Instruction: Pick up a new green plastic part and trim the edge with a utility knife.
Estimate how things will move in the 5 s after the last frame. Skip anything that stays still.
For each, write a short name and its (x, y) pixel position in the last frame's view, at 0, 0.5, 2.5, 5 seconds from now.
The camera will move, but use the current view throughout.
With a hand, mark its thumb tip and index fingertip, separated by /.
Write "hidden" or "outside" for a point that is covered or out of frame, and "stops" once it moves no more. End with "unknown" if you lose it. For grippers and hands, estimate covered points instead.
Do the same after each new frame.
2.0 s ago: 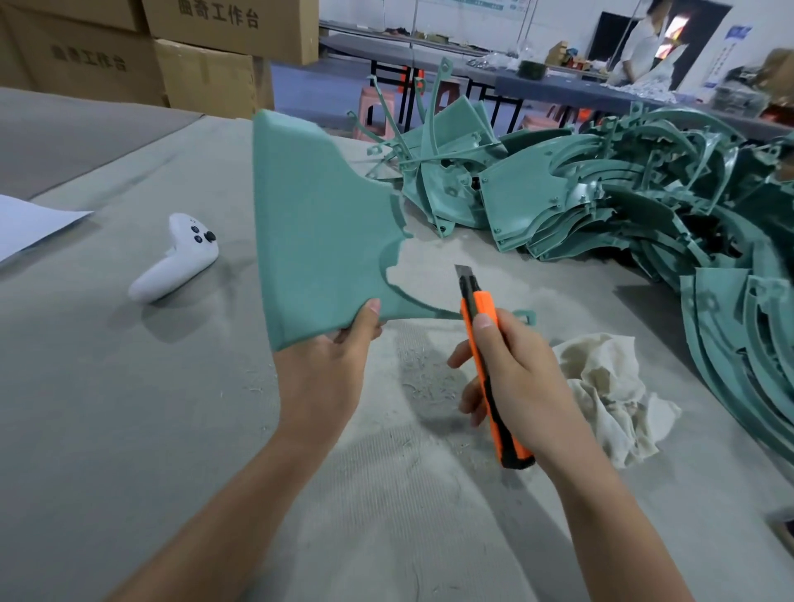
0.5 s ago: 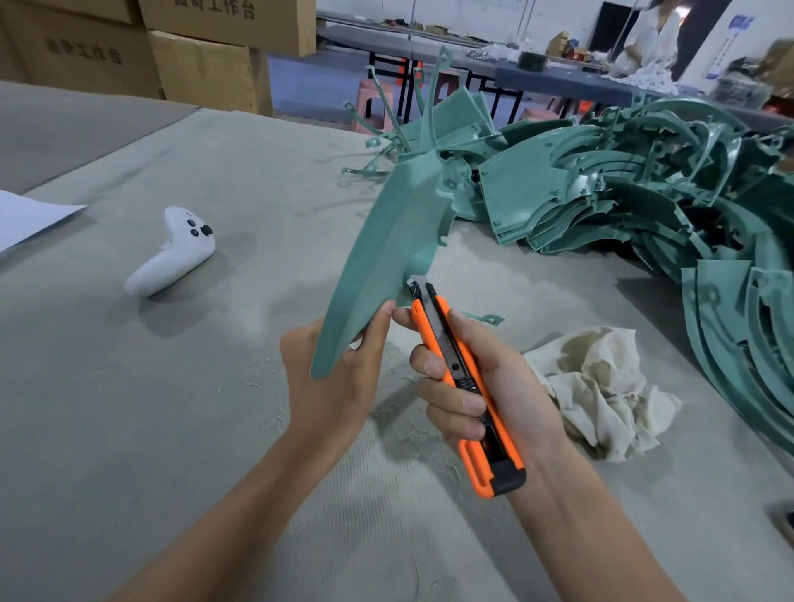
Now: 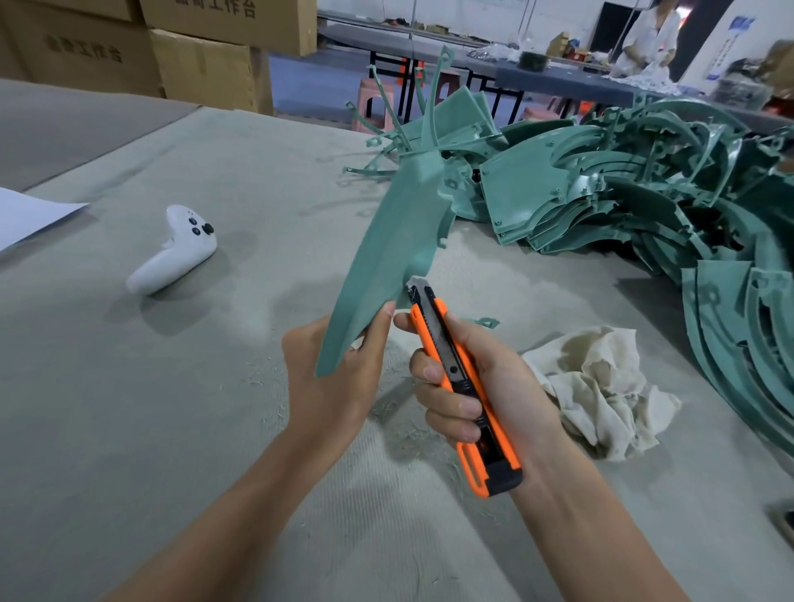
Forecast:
green plastic part: (391, 254) (325, 229) (372, 246) (378, 248)
left hand: (381, 299)/(360, 355) (369, 287)/(363, 291) (388, 301)/(373, 338) (386, 320)/(370, 366)
right hand: (439, 306)/(407, 332) (459, 307)/(429, 316) unknown

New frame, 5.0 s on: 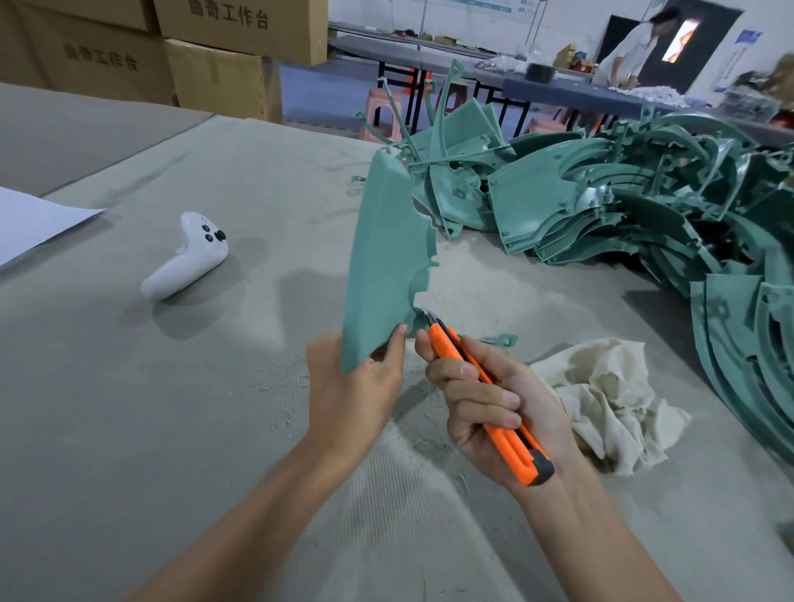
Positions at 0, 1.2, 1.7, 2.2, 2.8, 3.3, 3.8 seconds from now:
green plastic part: (388, 258) (375, 255) (346, 248) (357, 248) (351, 246) (361, 246) (359, 246)
orange utility knife: hidden (511, 387) (449, 398) (459, 389) (463, 391) (453, 389) (455, 384)
left hand: (395, 329)/(379, 374) (395, 321)/(388, 363) (375, 302)/(375, 336) (382, 305)/(378, 341) (380, 306)/(386, 339) (380, 307)/(381, 342) (379, 307)/(383, 336)

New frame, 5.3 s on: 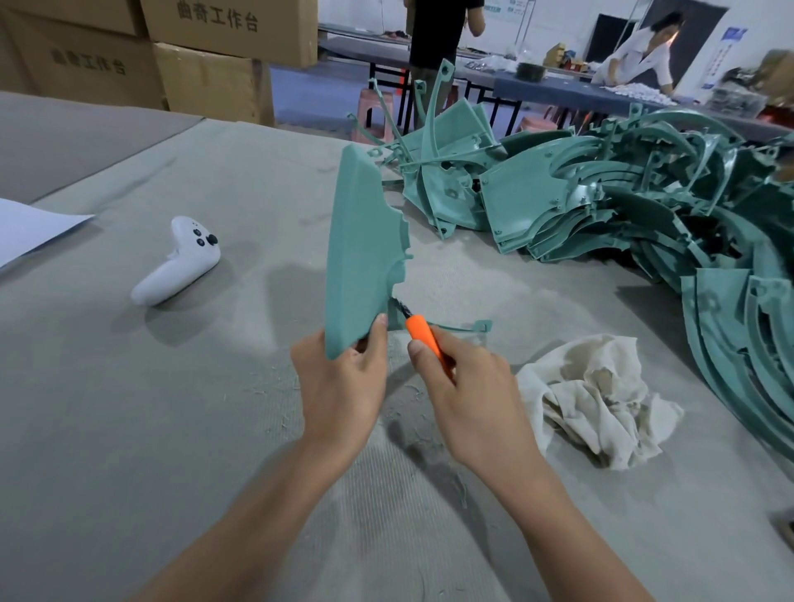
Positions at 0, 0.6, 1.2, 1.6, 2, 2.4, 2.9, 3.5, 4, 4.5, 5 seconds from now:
green plastic part: (365, 254) (360, 254) (344, 249) (348, 249) (352, 251) (355, 251) (364, 253) (339, 247) (343, 247) (329, 251) (319, 255)
orange utility knife: (449, 379) (479, 373) (450, 379) (448, 380) (449, 379) (452, 380) (451, 376) (448, 378) (450, 382) (438, 380) (439, 378)
left hand: (373, 309)/(372, 348) (371, 312)/(372, 352) (365, 307)/(370, 337) (364, 309)/(373, 338) (365, 311)/(371, 342) (368, 313)/(372, 343) (374, 310)/(375, 351) (366, 307)/(375, 333) (371, 308)/(374, 335) (372, 304)/(381, 321) (369, 302)/(383, 325)
right hand: (411, 339)/(422, 380) (468, 321)/(447, 357) (415, 342)/(411, 346) (412, 344)/(408, 351) (414, 345)/(415, 349) (417, 342)/(419, 351) (420, 336)/(416, 342) (431, 323)/(407, 351) (431, 324)/(404, 351) (423, 329)/(413, 364) (429, 325)/(415, 368)

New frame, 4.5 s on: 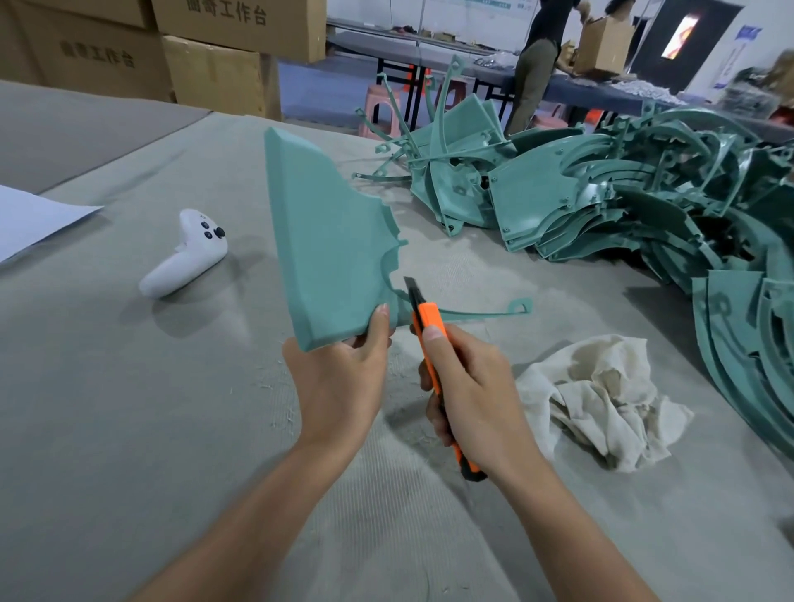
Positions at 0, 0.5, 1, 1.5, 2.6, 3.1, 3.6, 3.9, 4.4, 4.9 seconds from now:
green plastic part: (337, 246) (327, 250) (327, 254) (321, 252) (325, 252) (326, 250) (316, 255) (322, 251) (290, 245) (346, 276)
orange utility knife: (444, 379) (446, 376) (428, 382) (431, 379) (441, 378) (446, 377) (442, 380) (446, 376) (516, 356) (579, 327)
left hand: (379, 301)/(389, 318) (376, 298)/(390, 322) (376, 297)/(395, 331) (375, 297)/(395, 322) (376, 302)/(381, 303) (380, 304)/(383, 303) (379, 302)/(384, 300) (383, 298)/(407, 311) (355, 284)/(374, 285) (390, 306)/(392, 309)
right hand: (431, 327)/(420, 362) (437, 322)/(421, 366) (420, 326)/(401, 372) (419, 323)/(403, 368) (427, 327)/(413, 367) (432, 322)/(408, 353) (433, 323)/(410, 360) (438, 317)/(406, 347) (512, 306)/(489, 336) (554, 277)/(552, 312)

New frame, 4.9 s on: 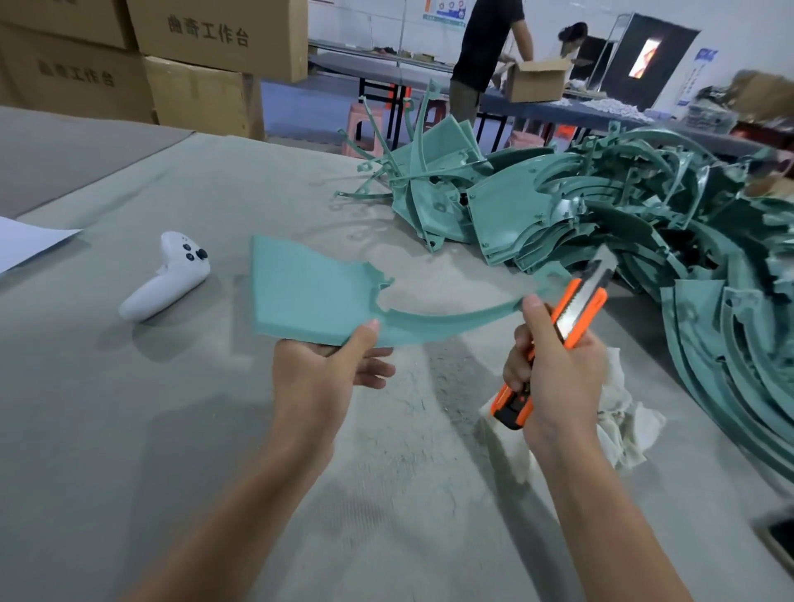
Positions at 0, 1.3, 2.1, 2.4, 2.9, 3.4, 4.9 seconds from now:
green plastic part: (329, 295) (351, 346) (347, 344) (349, 350) (352, 330) (356, 327) (361, 330)
orange utility knife: (553, 339) (566, 343) (556, 342) (570, 336) (513, 359) (541, 341) (495, 360)
left hand: (373, 323)/(374, 327) (307, 339)/(321, 335) (307, 339)/(317, 332) (313, 346)/(323, 338) (309, 330)/(314, 323) (317, 328)/(307, 331) (318, 343)/(316, 340)
right hand: (529, 291)/(528, 325) (528, 303)/(516, 323) (521, 303)/(518, 317) (533, 302)/(524, 309) (471, 327)/(476, 339) (507, 294)/(501, 326) (452, 329)/(455, 336)

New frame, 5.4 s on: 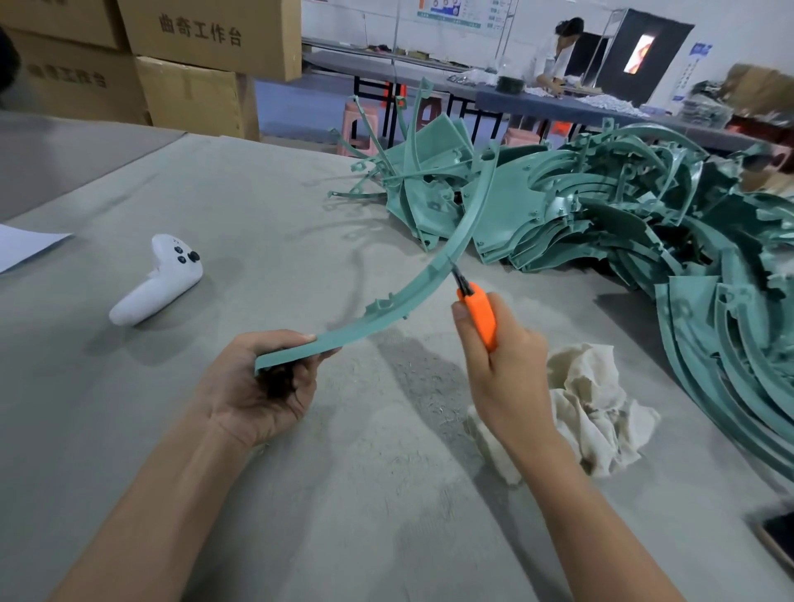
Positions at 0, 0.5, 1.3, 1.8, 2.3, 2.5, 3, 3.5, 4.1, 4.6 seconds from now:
green plastic part: (360, 328) (367, 320) (365, 310) (357, 307) (364, 308) (373, 308) (358, 305) (368, 310) (427, 301) (382, 292)
orange utility knife: (490, 343) (468, 361) (452, 359) (430, 369) (437, 362) (476, 341) (435, 365) (445, 364) (520, 336) (493, 342)
left hand: (315, 348)/(315, 339) (318, 347)/(328, 332) (324, 341)/(333, 328) (324, 333)/(326, 323) (337, 330)/(332, 330) (343, 332)/(337, 334) (334, 330)/(334, 324) (340, 334)/(337, 331) (366, 313)/(312, 272) (313, 337)/(351, 294)
right hand: (456, 308)/(454, 323) (428, 325)/(430, 338) (417, 321)/(422, 346) (396, 335)/(405, 354) (399, 328)/(407, 341) (442, 304)/(445, 330) (400, 331)/(411, 350) (410, 329)/(419, 355) (487, 297)/(493, 333) (481, 294)/(453, 333)

